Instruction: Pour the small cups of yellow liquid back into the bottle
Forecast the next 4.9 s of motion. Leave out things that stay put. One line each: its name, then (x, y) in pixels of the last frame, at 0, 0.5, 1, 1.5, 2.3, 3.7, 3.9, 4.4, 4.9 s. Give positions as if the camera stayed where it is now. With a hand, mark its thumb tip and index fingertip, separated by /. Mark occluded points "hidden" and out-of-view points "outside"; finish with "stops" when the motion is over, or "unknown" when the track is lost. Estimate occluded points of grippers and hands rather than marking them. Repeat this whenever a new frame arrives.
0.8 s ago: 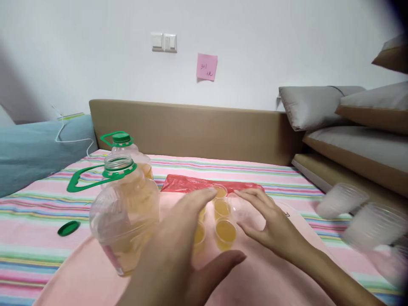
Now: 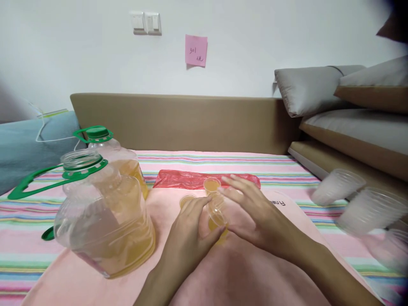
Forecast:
small clear plastic cup: (224, 209) (226, 209) (225, 211) (227, 210) (228, 211) (243, 230) (244, 229) (248, 220) (234, 219)
left hand: (224, 223)/(217, 201) (220, 223)/(217, 200) (218, 227)/(215, 201) (219, 226)/(217, 197) (220, 227)/(218, 198) (219, 225)/(235, 209) (218, 228)/(241, 211) (231, 243)/(231, 206) (238, 262)/(227, 207)
right hand: (230, 220)/(219, 191) (239, 210)/(246, 176) (237, 212)/(237, 181) (239, 213)/(239, 183) (240, 212)/(254, 173) (227, 239)/(234, 190) (225, 235)/(235, 190) (235, 230)/(242, 185) (232, 229)/(231, 201)

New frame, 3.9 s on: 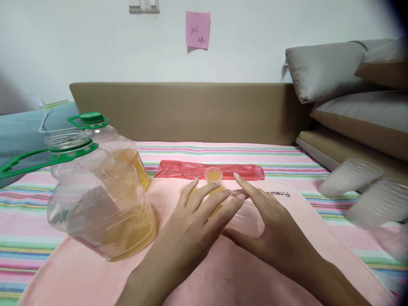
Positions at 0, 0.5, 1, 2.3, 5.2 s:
small clear plastic cup: (244, 218) (249, 209) (233, 208) hidden hidden
left hand: (216, 216)/(241, 200) (229, 231)/(229, 194) (236, 251)/(225, 194) unknown
right hand: (223, 223)/(235, 178) (234, 219)/(243, 172) (231, 218)/(231, 189) unknown

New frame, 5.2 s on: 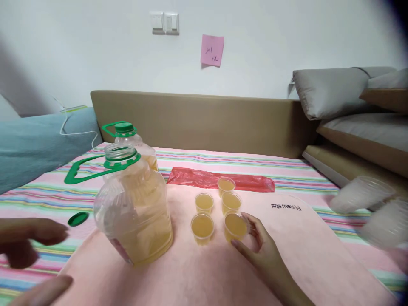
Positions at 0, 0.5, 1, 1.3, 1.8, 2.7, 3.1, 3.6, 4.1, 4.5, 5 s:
open plastic bottle with green handle: (135, 211) (135, 210) (136, 209) (139, 211) (147, 210) (159, 210) stops
small clear plastic cup: (235, 229) (238, 230) (240, 230) (247, 231) (247, 185) (196, 154) (193, 153) (192, 150) (191, 146) (191, 145) (191, 143)
right hand: (233, 238)/(241, 216) (233, 236)/(240, 215) (236, 236)/(241, 217) (242, 237)/(247, 215) (240, 186)/(239, 166) (161, 149)/(167, 136) (152, 152)/(160, 135) (147, 153)/(155, 130) (144, 154)/(153, 125) (143, 155)/(144, 128) (146, 156)/(150, 122)

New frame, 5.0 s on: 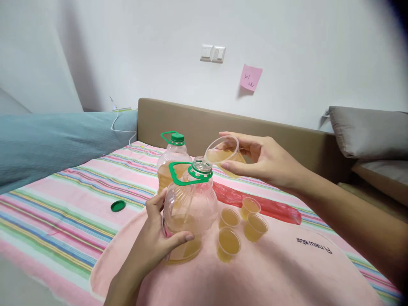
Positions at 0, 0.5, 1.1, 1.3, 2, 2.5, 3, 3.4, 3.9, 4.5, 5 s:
small clear plastic cup: (226, 156) (226, 155) (226, 153) (226, 152) (226, 150) (226, 149) (224, 146) (219, 144) (213, 143) (211, 143) (205, 144)
right hand: (221, 166)/(217, 138) (220, 166)/(213, 140) (221, 166)/(213, 152) (221, 167)/(213, 154) (219, 169)/(209, 148) (221, 165)/(208, 146) (220, 167)/(213, 151) (218, 167)/(206, 152) (220, 166)/(198, 152) (216, 162)/(195, 145) (224, 158)/(185, 148)

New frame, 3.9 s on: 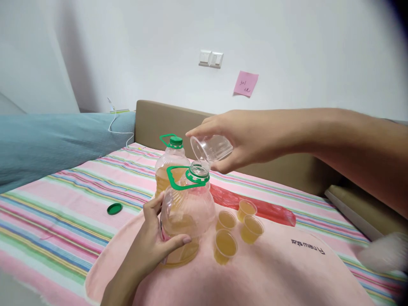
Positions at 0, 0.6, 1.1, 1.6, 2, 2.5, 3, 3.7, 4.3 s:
small clear plastic cup: (211, 148) (209, 148) (203, 149) (197, 155) (196, 154) (213, 149) (264, 205) (271, 216) (275, 207)
left hand: (188, 229)/(164, 196) (186, 229)/(163, 196) (185, 226)/(161, 196) (184, 226)/(162, 196) (184, 224)/(162, 195) (180, 225)/(161, 195) unknown
right hand: (217, 171)/(197, 156) (213, 167)/(194, 150) (222, 163)/(184, 153) (222, 156)/(180, 162) (216, 160)/(177, 160) (211, 169)/(198, 143) (260, 214)/(261, 185) (273, 222)/(268, 203) (285, 217)/(304, 192)

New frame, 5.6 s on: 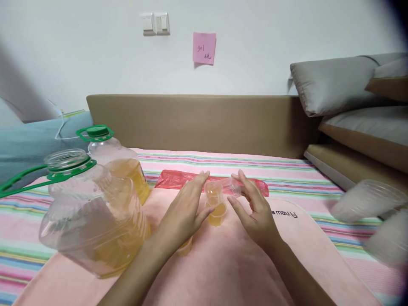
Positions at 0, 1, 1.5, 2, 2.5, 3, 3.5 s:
small clear plastic cup: (222, 190) (221, 191) (222, 190) (221, 192) (221, 192) (222, 191) (237, 203)
left hand: (213, 206)/(210, 173) (211, 203)/(213, 174) (213, 202)/(211, 173) (210, 205)/(209, 183) (211, 204)/(210, 178) (209, 201)/(212, 180) (207, 202)/(232, 190)
right hand: (231, 198)/(232, 174) (233, 198)/(252, 167) (233, 197)/(248, 168) (231, 200)/(246, 171) (230, 200)/(247, 171) (231, 202)/(244, 171) (222, 218)/(233, 178)

